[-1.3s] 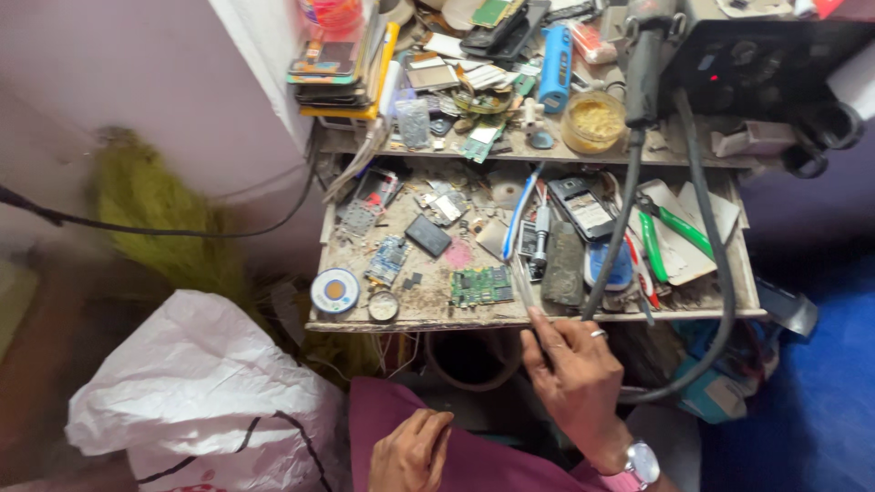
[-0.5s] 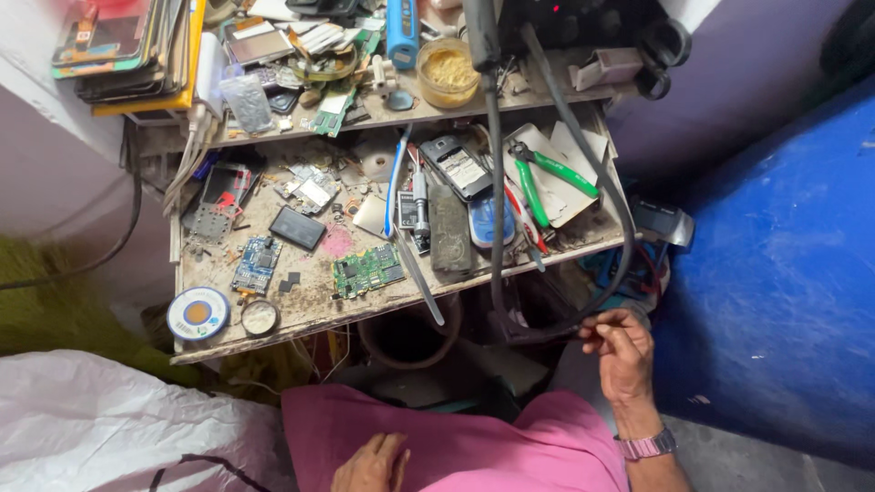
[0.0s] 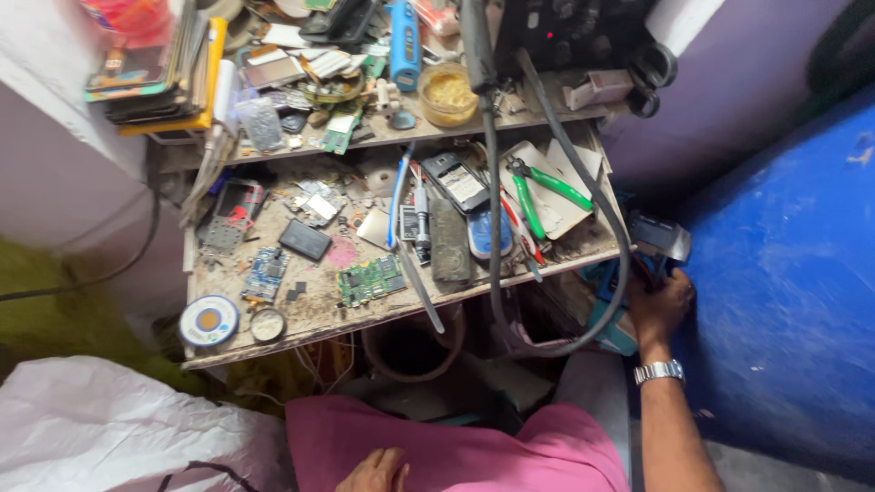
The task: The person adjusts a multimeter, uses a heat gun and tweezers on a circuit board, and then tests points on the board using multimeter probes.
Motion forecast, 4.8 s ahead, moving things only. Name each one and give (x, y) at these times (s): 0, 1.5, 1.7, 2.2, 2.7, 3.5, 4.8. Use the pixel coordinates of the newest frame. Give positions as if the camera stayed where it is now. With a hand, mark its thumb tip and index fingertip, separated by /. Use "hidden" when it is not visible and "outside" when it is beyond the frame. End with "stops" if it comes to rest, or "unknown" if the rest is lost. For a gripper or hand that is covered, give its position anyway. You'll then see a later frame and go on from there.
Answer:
blue digital multimeter: (656, 254) outside outside (338, 474) (318, 439) (316, 402) (329, 404)
red multimeter probe with lead: hidden hidden (451, 476) (377, 440) (388, 445) hidden (396, 455)
left hand: (404, 469)/(398, 449) outside/(466, 448) outside/(398, 415) (340, 428)/(341, 391) (358, 432)/(321, 390) (359, 415)/(328, 348) (360, 440)/(352, 349)
right hand: (632, 273)/(674, 269) (630, 489)/(577, 431) outside/(450, 449) (423, 452)/(418, 440) (436, 393)/(423, 352) (377, 393)/(383, 375) (416, 412)/(360, 388)

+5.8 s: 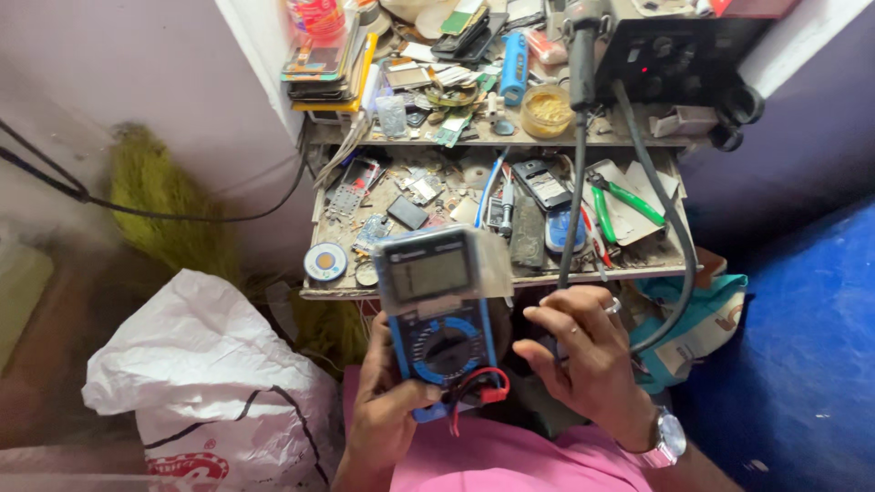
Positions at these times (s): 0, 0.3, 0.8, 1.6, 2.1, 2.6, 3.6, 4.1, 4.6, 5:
blue digital multimeter: (437, 321) (415, 334) (413, 347) (616, 324) (661, 190) (623, 193) stops
red multimeter probe with lead: (458, 410) (445, 414) (439, 424) (573, 433) (407, 424) (390, 457) (376, 353) (528, 423) (545, 389) (541, 403)
black multimeter probe with lead: hidden hidden hidden hidden (400, 430) (400, 451) (366, 365) (430, 380) (499, 396) (484, 398)
left hand: (427, 398)/(419, 306) (408, 402)/(404, 316) (405, 416)/(398, 328) (557, 461)/(572, 384) (406, 440)/(406, 420) (364, 484)/(382, 456) (379, 352)/(365, 329) (563, 487)/(573, 412) (492, 402)/(482, 367) (490, 397)/(481, 377)
right hand: (517, 341)/(531, 310) (551, 359)/(528, 334) (533, 379)/(524, 347) (652, 388)/(611, 358) (699, 227)/(675, 224) (653, 216)/(633, 224) (483, 368)/(519, 375) (464, 458)/(434, 432) (557, 389)/(530, 386) (500, 400)/(490, 375)

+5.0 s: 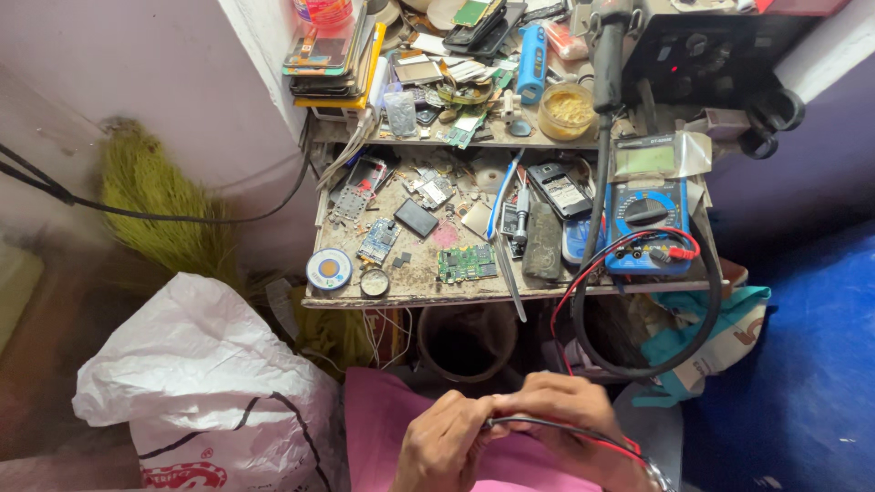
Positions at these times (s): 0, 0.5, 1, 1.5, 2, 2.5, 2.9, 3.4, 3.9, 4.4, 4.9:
red multimeter probe with lead: (561, 429) (616, 266) (535, 243) (517, 244) (512, 244) stops
black multimeter probe with lead: (499, 421) (425, 370) (420, 284) (421, 268) (430, 272) stops
left hand: (505, 420)/(496, 397) (451, 356)/(420, 326) (426, 290)/(438, 275) (436, 269)/(440, 255) (437, 277)/(437, 265) (439, 273)/(442, 264) stops
right hand: (517, 424)/(506, 396) (665, 272)/(664, 256) (522, 242)/(534, 228) (509, 238)/(512, 237) (503, 236)/(507, 239) (504, 237)/(508, 241) (504, 236)/(507, 239) (497, 234)/(500, 234) stops

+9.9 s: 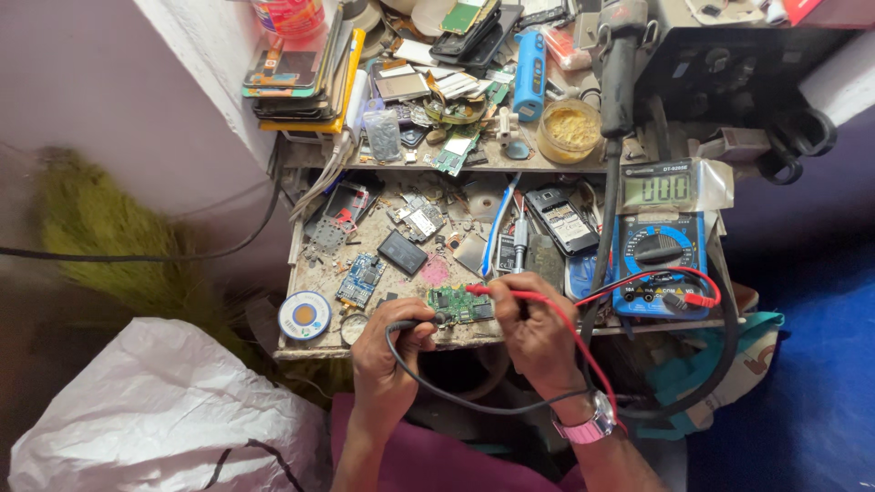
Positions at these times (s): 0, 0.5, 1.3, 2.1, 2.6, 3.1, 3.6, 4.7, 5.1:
red multimeter probe with lead: (509, 292) (536, 326) (531, 443) (549, 456) (548, 459) (547, 462) hidden hidden hidden
black multimeter probe with lead: (414, 323) (437, 386) (489, 440) (542, 480) (539, 476) (538, 477) (535, 481) hidden hidden
green circuit board: (459, 303) (459, 303) (459, 303) (459, 303) (473, 297) (472, 295) (460, 305) (442, 310) (442, 310)
left hand: (428, 321)/(429, 314) (460, 384)/(455, 375) (495, 459)/(474, 460) (454, 352)/(438, 310) (472, 318)/(477, 267) (464, 322)/(476, 264) (456, 315)/(455, 275) (438, 439)/(437, 422) (444, 456)/(442, 439)
right hand: (499, 288)/(499, 287) (537, 336)/(529, 319) (511, 444)/(500, 426) (536, 426)/(542, 417) (535, 427)/(539, 402) (531, 428)/(538, 398) (535, 420)/(540, 405) outside/(503, 459) (483, 332)/(463, 288)

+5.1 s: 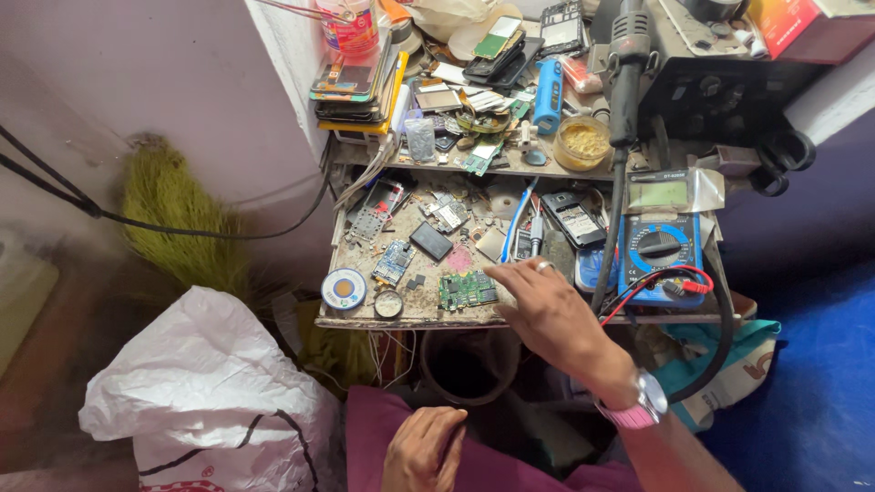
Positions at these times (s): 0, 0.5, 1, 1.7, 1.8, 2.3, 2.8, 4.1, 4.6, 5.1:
green circuit board: (468, 290) (462, 288) (462, 287) (463, 287) (463, 287) (463, 286) (463, 284) (462, 245) stops
left hand: (460, 429)/(459, 413) (454, 433)/(454, 418) (455, 432)/(455, 416) (458, 429)/(459, 414) (458, 430)/(459, 415) (459, 431)/(460, 416) (455, 433)/(456, 417) (454, 431)/(455, 415) (456, 430)/(457, 415) (478, 432)/(481, 417)
right hand: (504, 310)/(489, 267) (489, 304)/(479, 249) (489, 306)/(480, 245) (487, 306)/(481, 245) (486, 307)/(481, 245) (485, 304)/(478, 240) (488, 296)/(477, 226) (487, 258)/(494, 183) (495, 267)/(498, 208) (546, 460)/(538, 439)

